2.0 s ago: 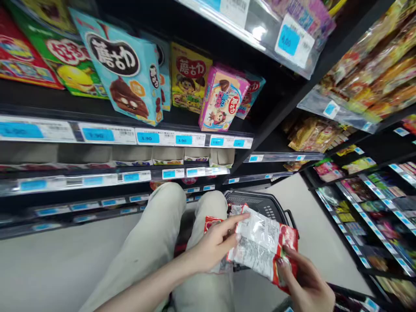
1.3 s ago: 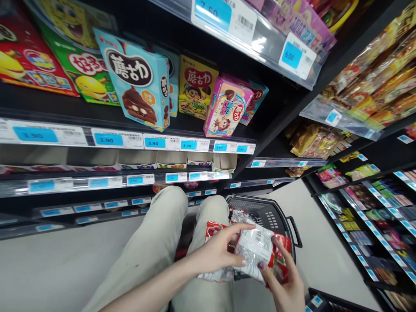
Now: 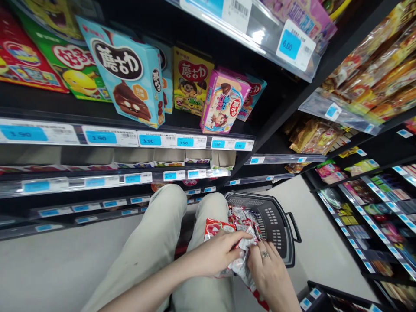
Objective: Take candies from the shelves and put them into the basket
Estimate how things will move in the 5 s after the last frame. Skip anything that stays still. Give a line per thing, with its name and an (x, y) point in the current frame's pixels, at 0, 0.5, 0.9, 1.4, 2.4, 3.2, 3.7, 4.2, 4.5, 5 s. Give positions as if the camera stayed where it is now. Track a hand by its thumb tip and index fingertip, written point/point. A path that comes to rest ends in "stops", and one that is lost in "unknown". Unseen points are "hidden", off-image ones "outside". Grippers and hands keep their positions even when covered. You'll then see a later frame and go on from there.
red and silver candy packet: (246, 264) (245, 264) (243, 250) (241, 239) (239, 233) (243, 235) (239, 231) (237, 230) (235, 226) (235, 225)
left hand: (241, 252)/(255, 238) (237, 254)/(246, 223) (240, 232)/(247, 236) (235, 223)/(235, 229) (233, 219)/(229, 226) (238, 233)/(235, 239) (232, 220)/(229, 227) (230, 216)/(225, 222) (228, 208)/(219, 214) (228, 211)/(220, 216)
right hand: (255, 253)/(249, 252) (249, 244)/(244, 251) (245, 231)/(251, 245) (246, 245)/(243, 242) (247, 246)/(245, 239) (253, 240)/(250, 235) (251, 242)/(244, 240) (253, 242)/(244, 241) (251, 231)/(244, 229) (249, 232)/(244, 231)

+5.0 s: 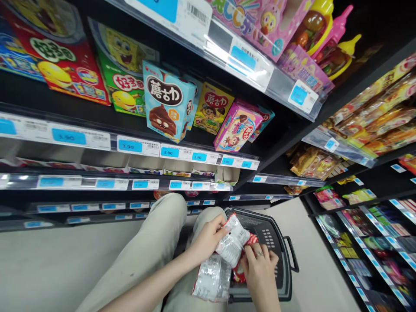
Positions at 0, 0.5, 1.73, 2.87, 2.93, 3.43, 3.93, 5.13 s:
red and silver candy packet: (235, 244) (234, 241) (244, 256) (239, 249) (239, 249) (239, 248) (241, 252) (240, 266)
left hand: (231, 228)/(223, 233) (224, 216)/(215, 219) (240, 246)/(239, 243) (232, 226)/(234, 235) stops
right hand: (248, 253)/(244, 251) (254, 264)/(258, 256) (255, 258)/(265, 244) (261, 262)/(262, 253) (261, 261)/(261, 253) (260, 263)/(260, 256) (266, 259)/(263, 263) (264, 269)/(274, 257)

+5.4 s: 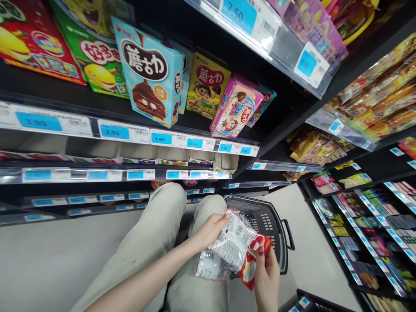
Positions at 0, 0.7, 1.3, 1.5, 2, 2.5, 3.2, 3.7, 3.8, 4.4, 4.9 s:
red and silver candy packet: (240, 246) (300, 263) (245, 247) hidden hidden hidden hidden hidden hidden hidden hidden
red and silver candy packet: (211, 263) (211, 263) (223, 251) (230, 248) (265, 233) (257, 242) (237, 239) (224, 234) (224, 235) (218, 234) (218, 233)
left hand: (234, 216)/(231, 231) (222, 210)/(222, 214) (215, 236)/(218, 217) (224, 234)/(231, 218) (239, 244)/(242, 227) (241, 245)/(238, 207) (227, 239)/(231, 227) (213, 235)/(221, 224) (214, 235)/(221, 224) (211, 233)/(221, 223) (211, 231)/(223, 220)
right hand: (259, 246)/(256, 241) (317, 266)/(305, 257) (247, 243)/(249, 248) (249, 236)/(243, 231) (275, 238)/(279, 235) (265, 256)/(271, 243) (249, 244)/(248, 239) (234, 239)/(237, 235) (230, 238)/(234, 230) (226, 231)/(223, 231) (222, 228)/(219, 226)

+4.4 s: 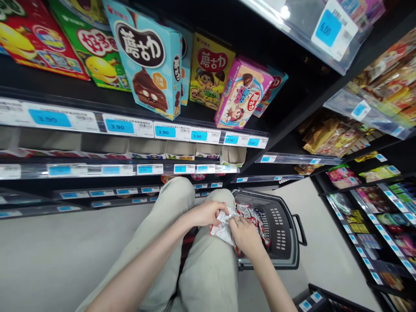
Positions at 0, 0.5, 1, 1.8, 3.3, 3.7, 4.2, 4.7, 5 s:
red and silver candy packet: (224, 228) (224, 227) (224, 229) (227, 226) (226, 224) (226, 221) (226, 221) (228, 222) (231, 218)
left hand: (218, 226)/(228, 217) (218, 225)/(230, 214) (218, 225)/(230, 213) (222, 216)/(224, 209) (223, 210)/(222, 209) (220, 206)/(219, 209) (218, 204)/(216, 211) stops
right hand: (234, 225)/(231, 225) (230, 222)/(226, 220) (227, 219)/(225, 219) (234, 221)/(232, 222) (242, 231)/(235, 231) (239, 226)/(234, 227) (238, 223)/(239, 231) (240, 235)/(241, 229) (242, 236)/(254, 224)

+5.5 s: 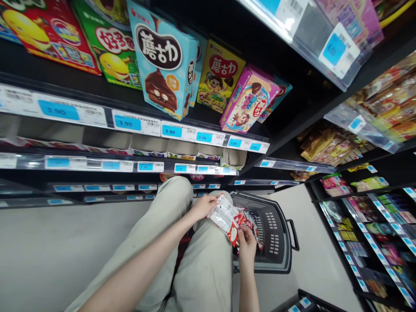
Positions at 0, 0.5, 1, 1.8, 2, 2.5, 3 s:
red and silver candy packet: (228, 218) (231, 219) (235, 230) (217, 223) (214, 227) (219, 256) (249, 228)
left hand: (218, 202)/(217, 209) (228, 210)/(225, 201) (228, 226)/(228, 213) (216, 189)/(233, 198) (216, 189)/(236, 194) (226, 223)/(245, 218) (226, 206)/(240, 215)
right hand: (239, 229)/(238, 229) (248, 228)/(249, 223) (251, 227)/(249, 228) (212, 248)/(208, 238) (215, 253)/(221, 235) (238, 223)/(240, 227) (273, 231)/(271, 243)

